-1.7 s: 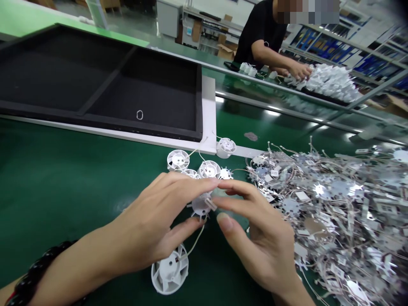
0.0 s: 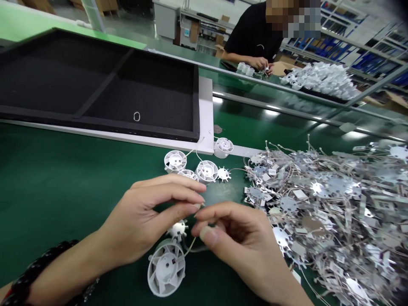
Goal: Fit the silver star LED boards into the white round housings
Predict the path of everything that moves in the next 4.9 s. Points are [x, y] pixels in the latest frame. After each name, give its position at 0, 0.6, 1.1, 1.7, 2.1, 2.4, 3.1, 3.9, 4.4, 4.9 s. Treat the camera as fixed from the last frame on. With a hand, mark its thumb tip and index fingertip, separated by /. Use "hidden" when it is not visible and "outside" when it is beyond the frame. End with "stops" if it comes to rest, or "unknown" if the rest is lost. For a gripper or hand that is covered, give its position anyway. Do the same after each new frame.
silver star LED board: [179, 229] [221, 205] [187, 209] [184, 218] [185, 220] [183, 219] [187, 212] [188, 213] [203, 203] [222, 206]
white round housing: [166, 269] [166, 269] [166, 269] [166, 269] [166, 269] [166, 269] [166, 269] [166, 269] [166, 269] [181, 244]
left hand: [195, 202]/[205, 207] [199, 225]/[211, 203] [208, 232]/[221, 220] [195, 231]/[214, 214] [204, 228]/[214, 219] [206, 226]/[204, 222] [208, 220]/[212, 198] [205, 216]/[212, 192] [199, 215]/[200, 186] [180, 261]/[194, 240]
right hand: [195, 228]/[191, 228] [247, 197]/[239, 207] [256, 174]/[254, 177] [204, 220]/[200, 195] [194, 223]/[195, 236] [199, 215]/[196, 230] [194, 215]/[195, 223] [194, 215]/[196, 226] [213, 200]/[216, 220] [229, 199]/[234, 221]

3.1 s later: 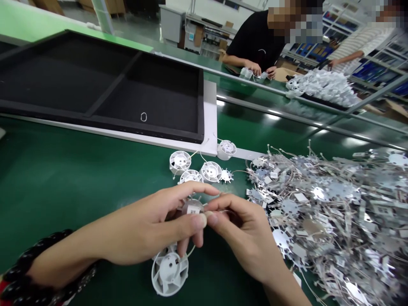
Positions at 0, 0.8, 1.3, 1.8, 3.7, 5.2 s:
silver star LED board: [194, 209] [194, 210] [207, 202] [226, 204] [188, 222] [186, 223]
white round housing: [170, 270] [170, 270] [170, 270] [184, 241] [187, 222] [187, 224]
left hand: [214, 216]/[217, 197] [211, 213]/[216, 192] [206, 212]/[205, 186] [184, 257]/[198, 238] [182, 229]/[187, 215] [191, 233]/[197, 219]
right hand: [200, 212]/[201, 220] [200, 212]/[201, 223] [218, 199]/[221, 218] [234, 197]/[238, 219] [194, 218]/[205, 230] [206, 219]/[204, 228]

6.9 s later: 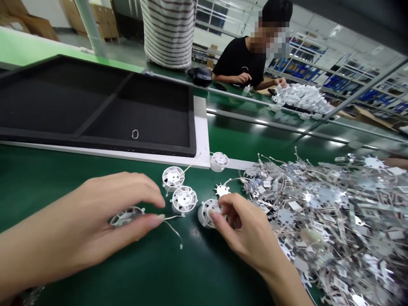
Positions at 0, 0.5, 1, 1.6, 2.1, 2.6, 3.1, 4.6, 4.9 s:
white round housing: [210, 213] [207, 233] [201, 253] [195, 259] [190, 251] stops
silver star LED board: [222, 190] [222, 190] [222, 190] [222, 190] [226, 188] [230, 194] [202, 227] [195, 231] [199, 232]
left hand: [158, 212]/[163, 214] [202, 249]/[200, 245] [206, 261]/[213, 241] [199, 285]/[208, 250] [194, 269]/[217, 259] [191, 232]/[208, 224] [201, 230]/[210, 230] [204, 248]/[197, 219] [207, 241]/[203, 213]
right hand: [216, 208]/[218, 208] [208, 230]/[200, 210] [213, 239]/[205, 243] [213, 244]/[215, 257] [239, 193]/[228, 185] [241, 191]/[239, 200] [208, 214]/[214, 237] unknown

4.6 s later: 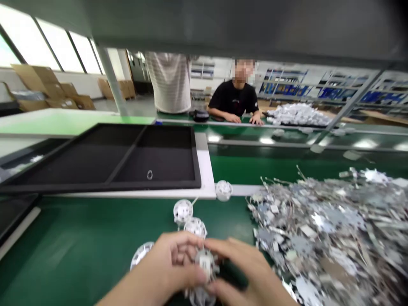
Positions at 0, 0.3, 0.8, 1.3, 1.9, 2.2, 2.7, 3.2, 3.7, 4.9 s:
white round housing: [201, 293] [201, 293] [203, 287] [205, 289] [204, 288] [205, 287] [205, 288] [201, 283] stops
silver star LED board: [205, 264] [208, 264] [206, 288] [205, 288] [204, 285] [205, 284] [207, 285] [205, 281] [204, 279] [203, 278]
left hand: [212, 280]/[208, 253] [216, 273]/[212, 246] outside/[212, 260] [200, 305]/[208, 276] [200, 299]/[206, 280] [203, 288]/[203, 280] [201, 304]/[207, 277] outside/[201, 269] [207, 303]/[207, 264] [208, 297]/[205, 270]

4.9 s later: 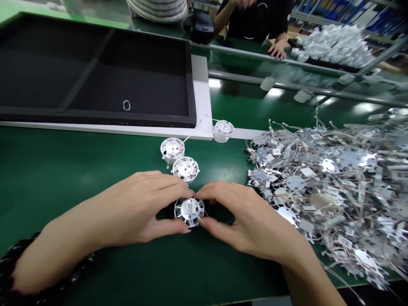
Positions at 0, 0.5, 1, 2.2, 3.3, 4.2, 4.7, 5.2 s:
white round housing: [189, 210] [192, 208] [191, 208] [195, 208] [195, 208] [180, 217] [158, 218] [127, 193]
silver star LED board: [190, 208] [192, 208] [191, 209] [194, 208] [195, 208] [180, 217] [157, 218] [140, 204]
white round housing: [185, 169] [185, 169] [185, 169] [185, 169] [185, 169] [185, 169] [185, 169] [217, 170]
left hand: [194, 223]/[193, 201] [188, 221]/[201, 201] [194, 219]/[204, 202] [197, 212]/[196, 197] [200, 224]/[197, 207] [138, 155]/[141, 162] [172, 225]/[172, 215] unknown
right hand: [203, 219]/[196, 203] [211, 209]/[209, 217] [214, 207]/[212, 217] [213, 210]/[217, 222] [214, 210]/[223, 224] [180, 233]/[173, 204] [191, 187]/[192, 178] [223, 181]/[212, 153]

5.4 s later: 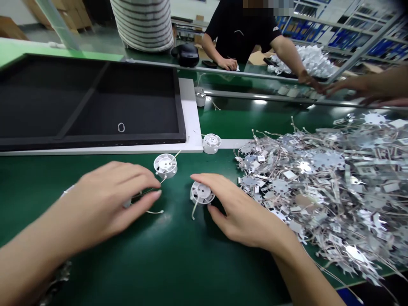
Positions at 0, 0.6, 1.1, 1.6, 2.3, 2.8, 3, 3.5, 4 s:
silver star LED board: [128, 216] [107, 200] stops
white round housing: [202, 192] [184, 199] [185, 215] [180, 209] [180, 212] [182, 209] stops
silver star LED board: hidden hidden hidden hidden [250, 180] [250, 168] [258, 170] [214, 207] [198, 207]
left hand: [152, 190]/[157, 190] [169, 196]/[187, 191] [188, 217]/[200, 194] [192, 219]/[192, 204] [178, 221]/[189, 215] [191, 224]/[194, 206] [190, 221]/[194, 200] [201, 227]/[205, 197] [196, 206]/[202, 201]
right hand: [213, 202]/[189, 179] [207, 196]/[193, 200] [196, 205]/[197, 212] [202, 208]/[206, 219] [236, 180]/[242, 176] [249, 167]/[247, 172] [261, 155]/[256, 162] [206, 187]/[211, 198] [204, 200]/[194, 182]

